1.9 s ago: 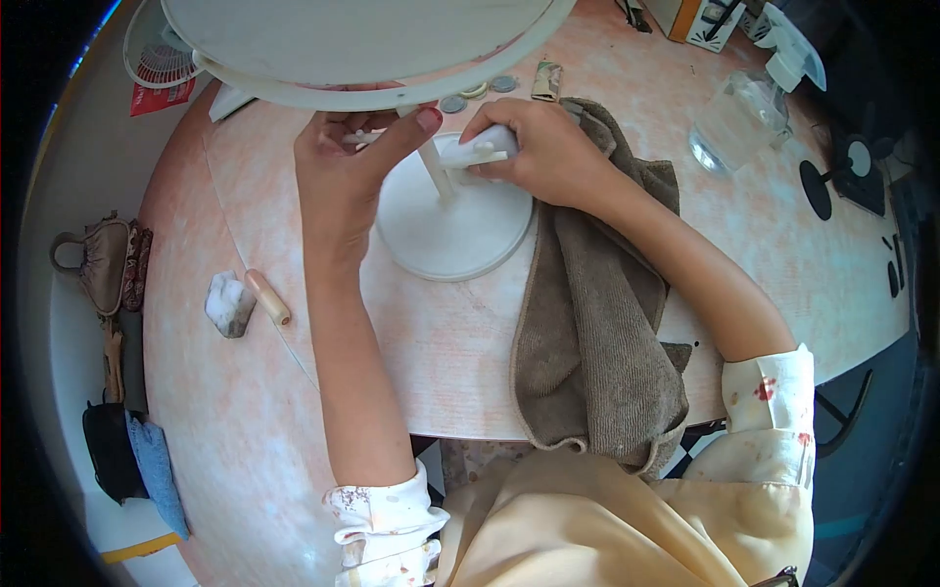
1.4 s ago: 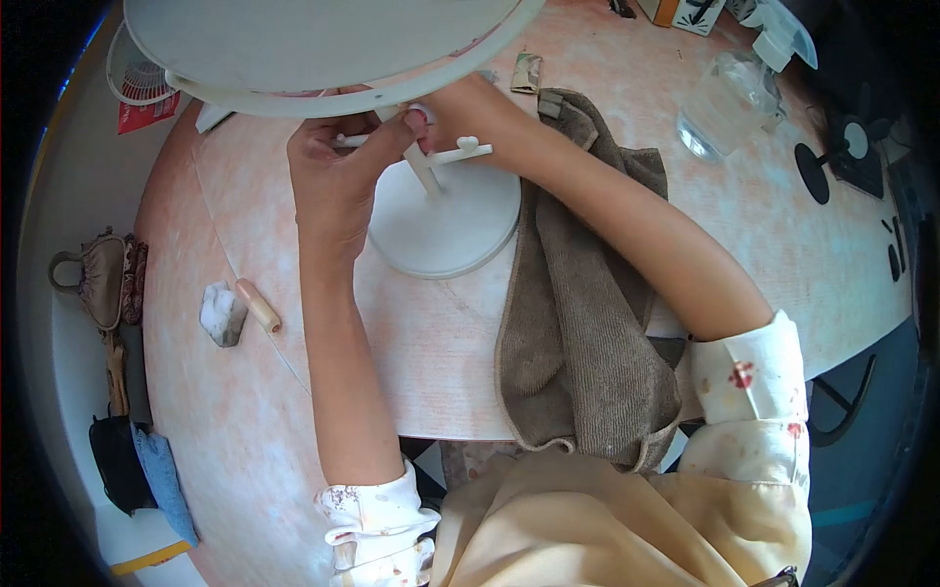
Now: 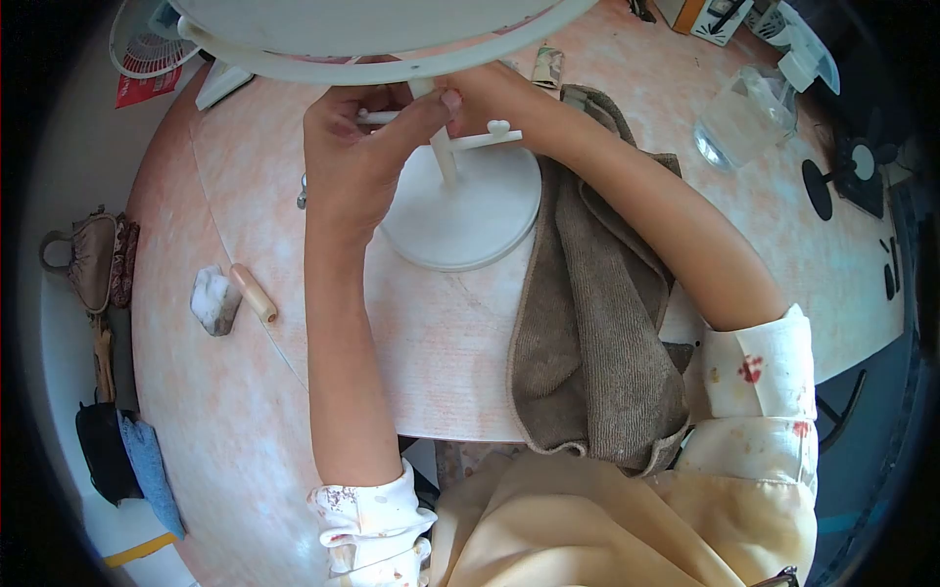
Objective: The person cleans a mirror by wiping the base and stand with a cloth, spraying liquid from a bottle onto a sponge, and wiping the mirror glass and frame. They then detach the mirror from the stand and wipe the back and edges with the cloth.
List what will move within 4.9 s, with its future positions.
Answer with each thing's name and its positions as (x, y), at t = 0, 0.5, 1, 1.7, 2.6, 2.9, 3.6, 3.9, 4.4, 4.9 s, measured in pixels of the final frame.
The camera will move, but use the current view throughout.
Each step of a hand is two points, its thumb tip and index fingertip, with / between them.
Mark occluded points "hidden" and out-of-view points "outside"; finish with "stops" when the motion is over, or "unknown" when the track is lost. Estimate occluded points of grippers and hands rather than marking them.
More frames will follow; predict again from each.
white round stand mirror: (397, 47) (387, 49) (414, 55) (438, 49) (414, 5) outside (367, 8) (376, 4) outside (387, 4)
brown cloth: (595, 301) (595, 301) (595, 301) (595, 301) (595, 301) (595, 301) (621, 274) (568, 207) (522, 170) (611, 197)
white sponge: hidden (416, 176) (455, 172) (515, 169) (702, 202) (700, 204) (692, 150) (687, 127) stops
left hand: (455, 96)/(439, 87) (443, 99)/(428, 92) (447, 99)/(435, 84) (463, 104)/(447, 87) (423, 108)/(430, 86) (440, 101)/(430, 81) (428, 98)/(422, 77) (432, 105)/(431, 80) (429, 90)/(445, 97) (434, 92)/(444, 98)
right hand: (446, 125)/(425, 114) (423, 157)/(405, 150) (432, 139)/(418, 130) (526, 182)/(500, 171) (699, 213)/(716, 178) (681, 232)/(689, 191) (649, 238)/(659, 238) (506, 195)/(507, 164) (456, 141)/(435, 128) (644, 179)/(628, 159)

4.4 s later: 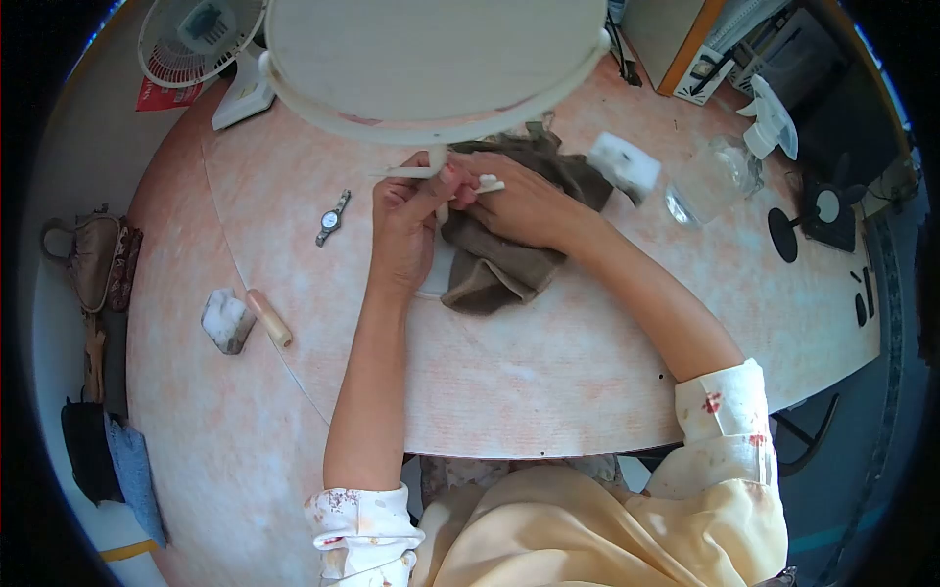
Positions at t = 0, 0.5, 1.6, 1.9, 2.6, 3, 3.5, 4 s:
white round stand mirror: (436, 81) (421, 83) (420, 96) (421, 104) (430, 99) (367, 136) (336, 165) (334, 171)
brown cloth: (514, 227) (587, 255) (599, 270) (599, 271) (603, 277) (608, 288) (595, 289) (585, 275)
left hand: (451, 167)/(460, 171) (453, 168)/(459, 171) (460, 184)/(470, 186) (460, 195)/(470, 190) (473, 217)/(480, 208) (446, 219)/(453, 222) (444, 217)/(450, 238) (443, 214)/(452, 237)
right hand: (462, 202)/(445, 189) (615, 244)/(602, 228) (541, 259)/(510, 254) (508, 197)/(483, 194) (533, 233)/(504, 224) (543, 272)/(508, 260) (540, 219)/(489, 215) (525, 221)/(469, 219)

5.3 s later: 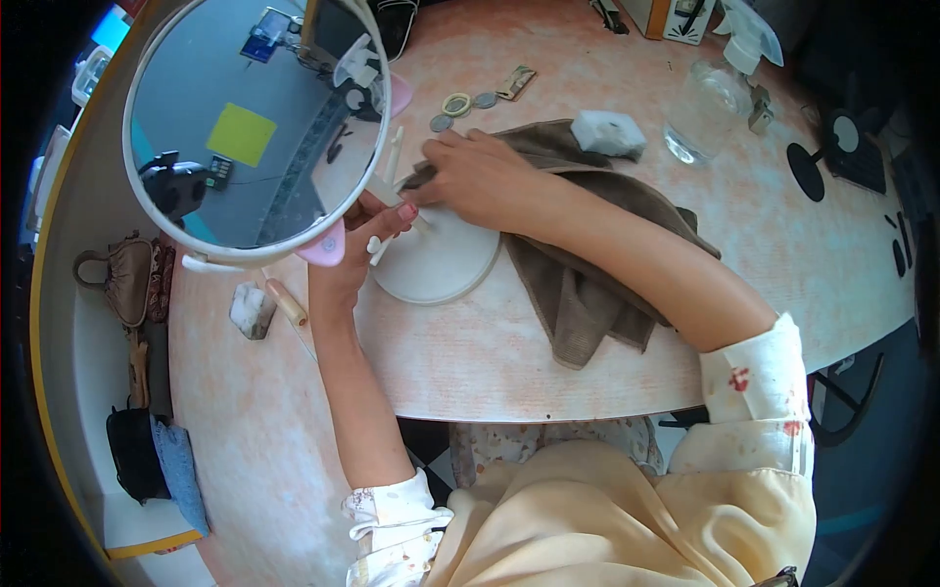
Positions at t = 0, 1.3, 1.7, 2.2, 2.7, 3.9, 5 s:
white round stand mirror: (272, 147) (288, 136) (296, 128) (345, 81) (316, 116) (330, 115) (284, 93)
brown cloth: (599, 247) (601, 248) (597, 241) (601, 259) (590, 261) (566, 259) (601, 306)
left hand: (410, 210)/(396, 217) (390, 165)/(386, 186) (387, 177)/(389, 183) (413, 202)/(401, 189) (417, 203)/(401, 192) (413, 199)/(399, 188) (183, 226)/(189, 128)
right hand: (449, 190)/(410, 202) (462, 225)/(434, 210) (451, 210)/(420, 202) (483, 164)/(454, 151) (455, 272)/(438, 274) (425, 224)/(418, 200) (457, 249)/(442, 239)

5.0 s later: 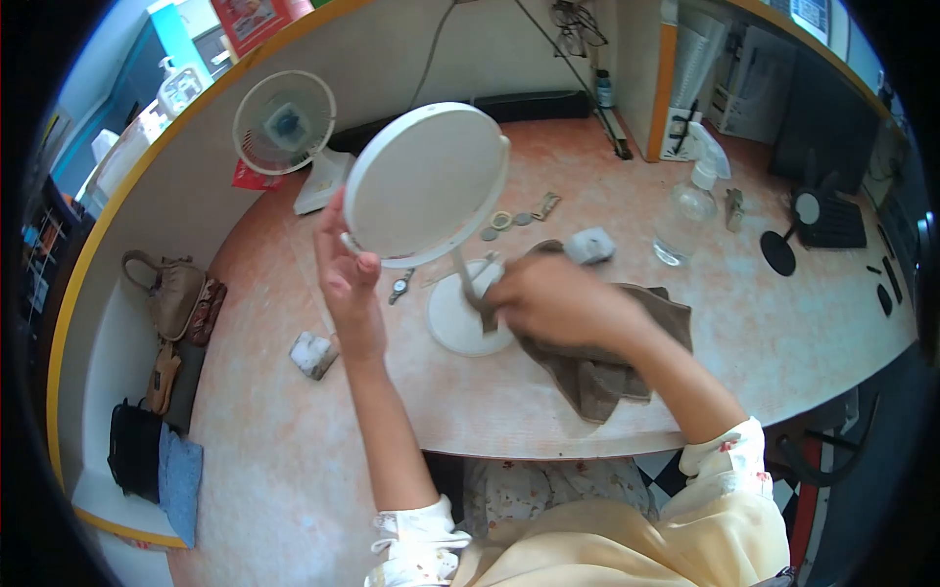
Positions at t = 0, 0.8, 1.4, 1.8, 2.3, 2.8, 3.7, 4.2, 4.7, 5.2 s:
white sponge: (589, 247) (589, 247) (589, 247) (589, 247) (589, 247) (589, 247) (561, 215) (409, 172) (419, 187) (414, 145)
clear spray bottle: (687, 213) (685, 206) (627, 295) (576, 292) (646, 302) (732, 238) stops
left hand: (372, 258)/(344, 197) (365, 201)/(373, 186) (323, 245)/(357, 196) (323, 247)/(366, 200) (326, 246)/(368, 202) (329, 250)/(368, 205) (355, 245)/(375, 210) (358, 240)/(372, 210) (365, 237)/(382, 207) (385, 231)/(388, 206)
right hand: (507, 317)/(497, 312) (670, 178)/(679, 150) (606, 231)/(583, 218) (550, 243)/(543, 223) (648, 223)/(619, 214) (732, 182)/(741, 173) (566, 236)/(558, 200) (426, 205)/(420, 159) (448, 209)/(427, 179) (439, 175)/(431, 135)

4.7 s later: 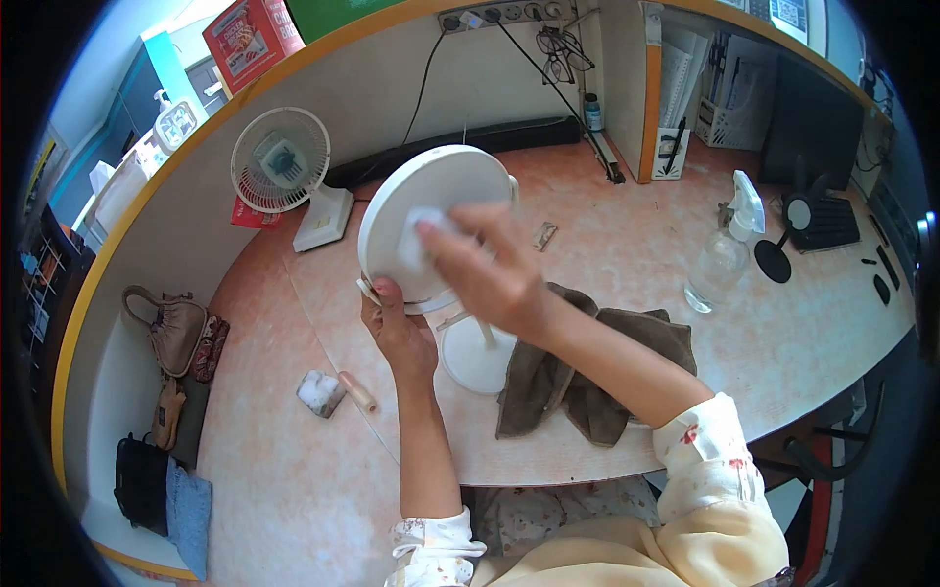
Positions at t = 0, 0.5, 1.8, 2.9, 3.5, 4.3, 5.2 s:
white round stand mirror: (439, 247) (446, 248) (452, 249) (466, 240) stops
white sponge: (425, 235) (420, 198) (418, 236) (452, 287) (435, 267) (513, 261) (513, 188)
left hand: (372, 282)/(385, 250) (391, 276)/(391, 249) (346, 310)/(392, 245) (363, 290)/(406, 244) (366, 292)/(413, 246) (381, 287)/(414, 241) (386, 295)/(404, 251)
right hand: (452, 253)/(432, 227) (444, 222)/(436, 186) (421, 274)/(403, 233) (458, 318)/(440, 293) (447, 310)/(428, 285) (517, 279)/(503, 266) (525, 209)/(533, 175)

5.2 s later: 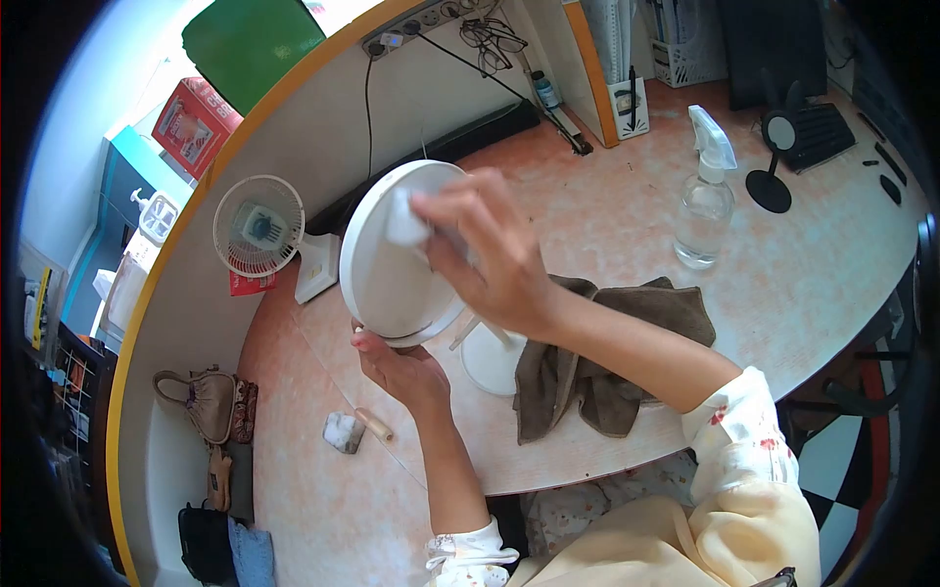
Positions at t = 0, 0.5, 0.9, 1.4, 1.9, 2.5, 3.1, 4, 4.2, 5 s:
white sponge: (408, 219) (472, 196) (485, 238) (485, 206) (493, 204) (499, 259) (498, 304) (429, 277) (375, 261) (620, 234)
left hand: (342, 343)/(361, 293) (353, 338)/(372, 290) (354, 340)/(380, 298) (353, 341)/(387, 298) (352, 341)/(371, 293) (345, 342)/(371, 291) (343, 338)/(370, 289) (347, 341)/(371, 296) stops
right hand: (439, 230)/(428, 198) (491, 206)/(483, 193) (499, 253)/(494, 246) (502, 225)/(490, 212) (507, 211)/(498, 192) (491, 249)/(482, 249) (502, 302)/(500, 286) (446, 287)/(438, 260) (401, 276)/(383, 254) (551, 407)/(532, 391)

